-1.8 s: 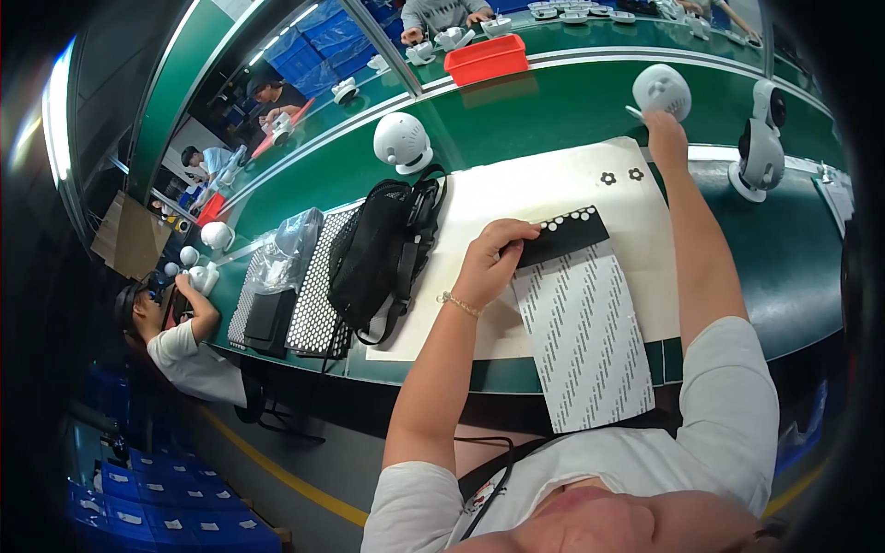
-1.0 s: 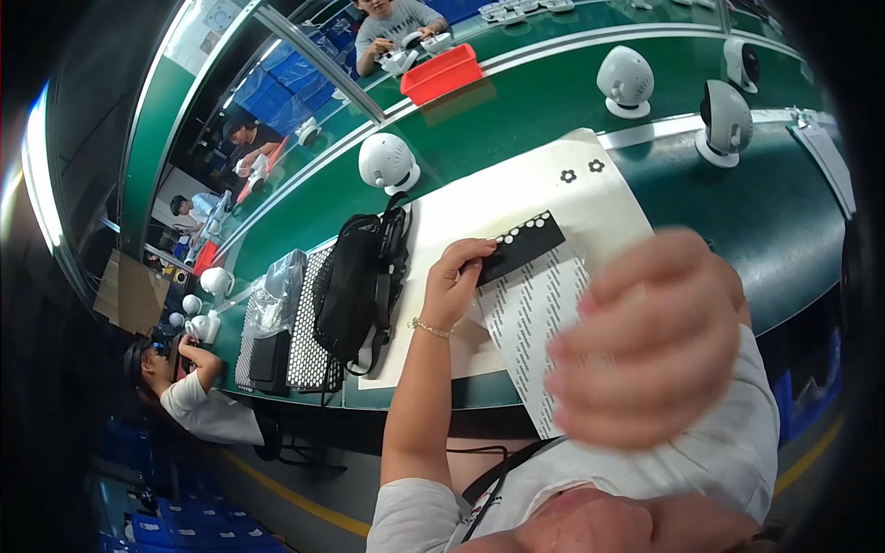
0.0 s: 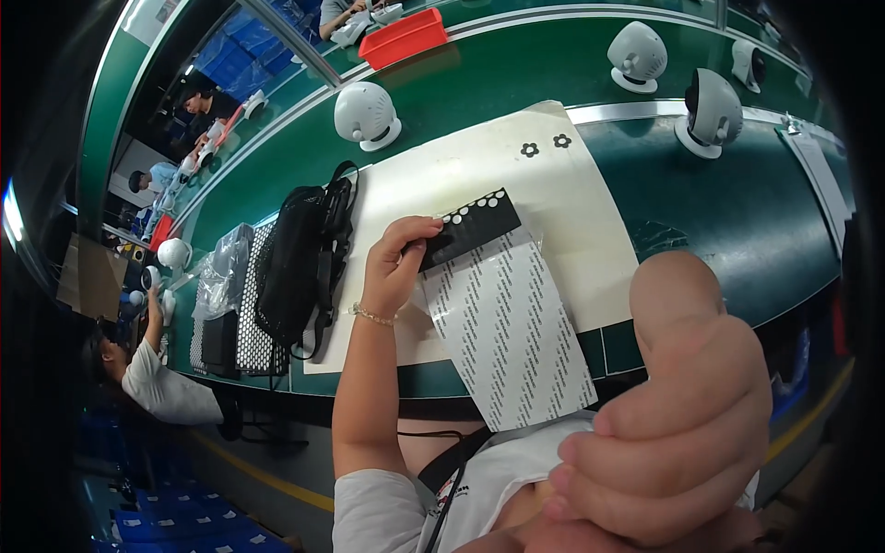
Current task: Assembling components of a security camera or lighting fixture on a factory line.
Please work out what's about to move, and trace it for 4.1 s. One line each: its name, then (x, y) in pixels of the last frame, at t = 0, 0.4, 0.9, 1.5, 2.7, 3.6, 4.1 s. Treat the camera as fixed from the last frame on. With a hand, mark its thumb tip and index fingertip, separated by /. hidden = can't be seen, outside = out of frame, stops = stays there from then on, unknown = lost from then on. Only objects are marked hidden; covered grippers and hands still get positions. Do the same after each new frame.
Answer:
white dome security camera: (366, 115) (366, 115) (366, 115) (366, 115) (366, 115) (298, 172) (184, 357)
right hand: (549, 416)/(546, 429) (506, 464)/(508, 469) (563, 459)/(573, 455) (572, 488)/(585, 477) (492, 124)/(484, 124) (434, 98)/(436, 77) (384, 180)/(382, 143)

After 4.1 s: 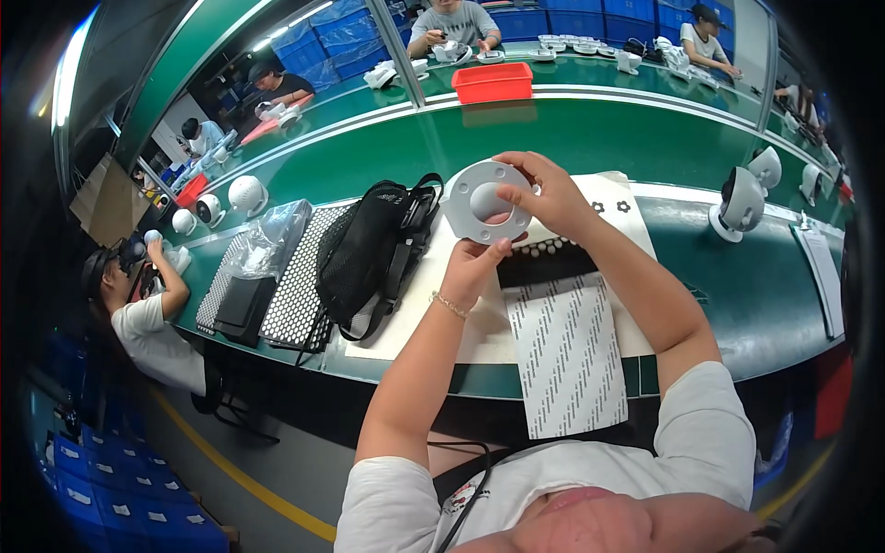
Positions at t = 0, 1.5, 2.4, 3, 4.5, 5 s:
white dome security camera: (487, 203) (513, 207) (486, 212) (483, 213) stops
adhesive sheet with black pads: (563, 340) (557, 325) (549, 313) (557, 343) stops
left hand: (505, 239)/(506, 215) (511, 265)/(489, 218) (504, 269)/(483, 212) (511, 266)/(490, 206) (510, 251)/(488, 211) (510, 250)/(493, 216)
right hand: (502, 190)/(501, 162) (680, 514)/(604, 486) (603, 416)/(560, 363) (534, 254)/(532, 235) (514, 248)/(503, 232) (513, 245)/(501, 222)

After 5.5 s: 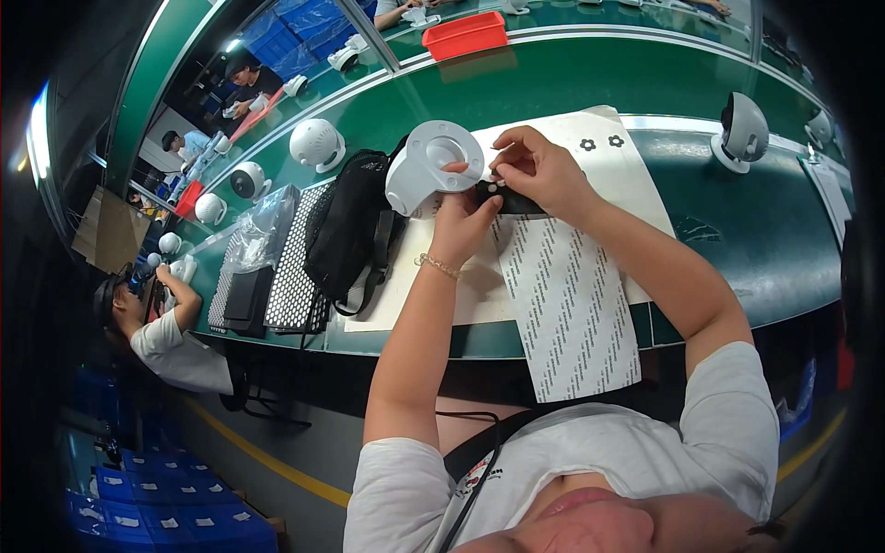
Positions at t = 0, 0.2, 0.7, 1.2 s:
right hand: (504, 171)/(497, 148) (511, 164)/(500, 144) (491, 156)/(477, 130) (493, 158)/(481, 137)

